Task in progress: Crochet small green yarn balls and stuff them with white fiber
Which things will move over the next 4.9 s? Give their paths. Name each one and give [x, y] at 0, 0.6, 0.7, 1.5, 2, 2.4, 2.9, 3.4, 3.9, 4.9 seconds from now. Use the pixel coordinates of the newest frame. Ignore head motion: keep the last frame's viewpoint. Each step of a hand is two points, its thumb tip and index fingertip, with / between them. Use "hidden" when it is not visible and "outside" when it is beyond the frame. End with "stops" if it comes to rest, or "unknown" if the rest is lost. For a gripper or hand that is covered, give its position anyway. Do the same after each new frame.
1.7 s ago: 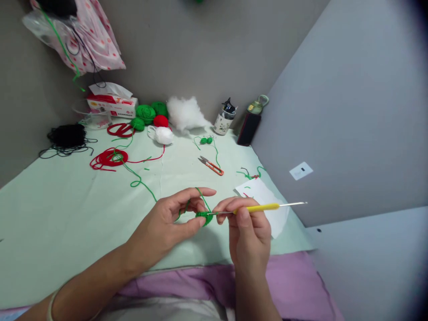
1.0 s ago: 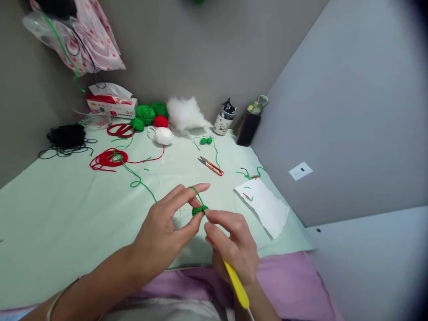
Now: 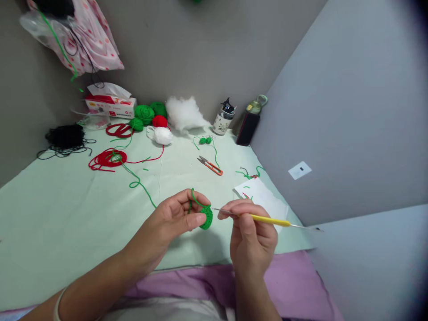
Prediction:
yellow-handled crochet hook: [262, 219] [262, 220] [262, 220] [265, 238] [251, 246] [257, 214] [264, 232] [263, 248] [262, 246] [236, 263]
small green crochet piece: [206, 218] [206, 219] [207, 219] [207, 220] [214, 225] [208, 218] [203, 214] [203, 214] [203, 213] [208, 221]
left hand: [210, 212]/[209, 204] [211, 213]/[208, 209] [210, 213]/[208, 209] [210, 215]/[207, 209] [216, 221]/[215, 192] [209, 214]/[211, 190] [202, 215]/[209, 192] [202, 214]/[210, 192] [202, 213]/[210, 193] [209, 215]/[209, 187]
right hand: [245, 212]/[233, 213] [243, 213]/[232, 214] [243, 213]/[232, 214] [236, 222]/[226, 218] [229, 224]/[221, 217] [242, 210]/[230, 214] [236, 224]/[224, 221] [233, 231]/[221, 223] [231, 230]/[219, 223] [216, 228]/[209, 224]

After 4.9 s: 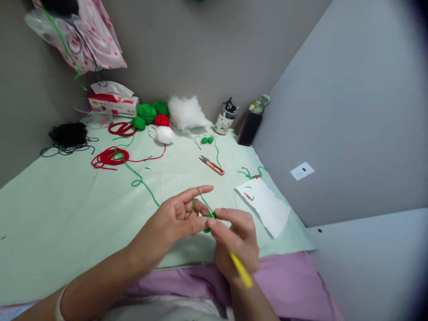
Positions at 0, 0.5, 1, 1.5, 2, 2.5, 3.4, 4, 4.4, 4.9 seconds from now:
yellow-handled crochet hook: [237, 263] [251, 219] [257, 229] [245, 258] [251, 225] [248, 204] [249, 214] [233, 259] [246, 215] [247, 205]
small green crochet piece: [209, 221] [206, 218] [200, 214] [208, 223] [206, 217] [201, 225] [208, 218] [204, 225] [208, 226] [202, 220]
left hand: [211, 215]/[211, 187] [209, 213]/[213, 193] [201, 214]/[207, 195] [211, 212]/[214, 191] [210, 213]/[210, 185] [208, 217]/[215, 189] [211, 217]/[209, 183] [210, 207]/[209, 183] [210, 216]/[214, 188] [210, 223]/[211, 188]
right hand: [218, 228]/[210, 224] [231, 211]/[221, 212] [232, 220]/[219, 219] [220, 226]/[212, 223] [226, 214]/[215, 214] [239, 202]/[229, 209] [230, 210]/[219, 211] [213, 226]/[207, 217] [232, 212]/[222, 215] [236, 205]/[227, 213]

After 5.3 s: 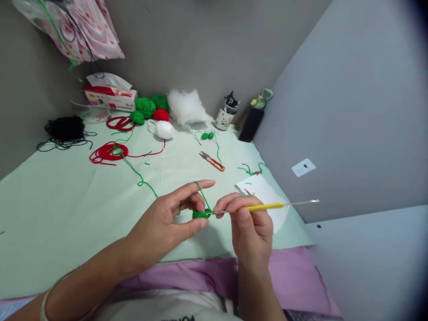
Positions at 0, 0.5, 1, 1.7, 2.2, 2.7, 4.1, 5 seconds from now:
yellow-handled crochet hook: [259, 208] [255, 240] [252, 258] [228, 266] [263, 224] [255, 219] [263, 225] [258, 215]
left hand: [209, 218]/[214, 184] [199, 213]/[211, 188] [208, 208]/[210, 180] [212, 211]/[213, 186] [205, 211]/[215, 189] [209, 211]/[216, 182] [208, 206]/[211, 192] [208, 203]/[203, 207]
right hand: [240, 208]/[228, 212] [224, 226]/[212, 225] [221, 227]/[213, 224] [214, 224]/[205, 221] [244, 215]/[233, 217] [230, 210]/[222, 209] [240, 215]/[229, 212] [241, 209]/[230, 210]

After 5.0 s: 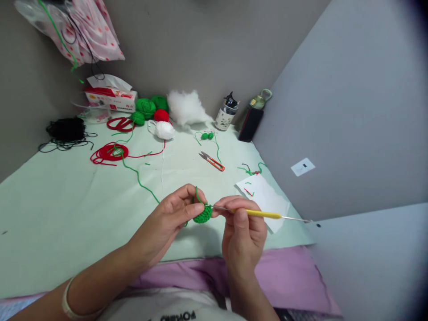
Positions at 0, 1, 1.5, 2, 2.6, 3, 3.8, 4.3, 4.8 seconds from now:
yellow-handled crochet hook: [256, 213] [250, 222] [255, 208] [250, 200] [257, 216] [251, 244] [233, 242] [247, 209] [253, 205]
left hand: [207, 202]/[203, 205] [213, 208]/[212, 185] [208, 204]/[215, 187] [210, 218]/[218, 190] [201, 213]/[212, 191] [200, 209]/[209, 186] [211, 206]/[212, 183] [212, 214]/[217, 191] [203, 214]/[210, 187]
right hand: [240, 207]/[229, 208] [221, 213]/[212, 210] [239, 204]/[228, 207] [236, 198]/[226, 204] [234, 212]/[221, 213] [221, 224]/[211, 220] [215, 213]/[205, 207] [228, 204]/[219, 205] [236, 205]/[224, 211]

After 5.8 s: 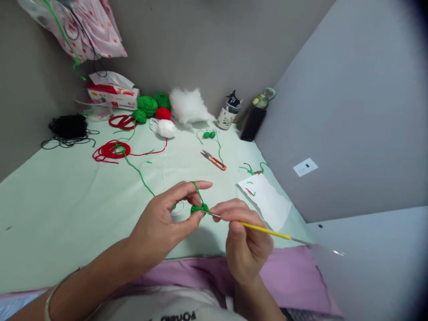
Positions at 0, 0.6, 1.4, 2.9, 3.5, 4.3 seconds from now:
yellow-handled crochet hook: [259, 229] [258, 241] [227, 263] [254, 217] [255, 200] [252, 194]
small green crochet piece: [199, 210] [199, 209] [199, 201] [211, 214] [204, 212] [207, 204]
left hand: [202, 209]/[209, 186] [200, 208]/[209, 191] [198, 201]/[206, 178] [213, 205]/[213, 174] [210, 206]/[217, 186] [211, 210]/[218, 175]
right hand: [234, 220]/[220, 219] [230, 226]/[216, 222] [212, 221]/[201, 217] [227, 209]/[218, 207] [238, 197]/[227, 201] [242, 192]/[234, 199]

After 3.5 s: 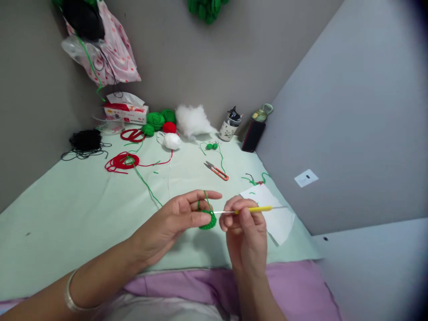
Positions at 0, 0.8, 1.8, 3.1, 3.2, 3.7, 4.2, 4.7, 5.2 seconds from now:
yellow-handled crochet hook: [253, 210] [251, 204] [260, 221] [262, 221] [263, 222] [254, 225] [254, 218] [251, 220] [252, 210]
left hand: [214, 214]/[220, 196] [215, 219]/[221, 187] [207, 219]/[215, 197] [211, 215]/[215, 192] [211, 216]/[216, 194] [213, 214]/[216, 188] [210, 215]/[218, 191] [208, 216]/[218, 190] [207, 218]/[221, 193]
right hand: [239, 207]/[229, 211] [242, 202]/[235, 209] [235, 218]/[223, 220] [240, 217]/[232, 218] [245, 215]/[238, 218] [231, 218]/[221, 217] [236, 216]/[227, 214] [234, 217]/[222, 214] [243, 206]/[232, 214]

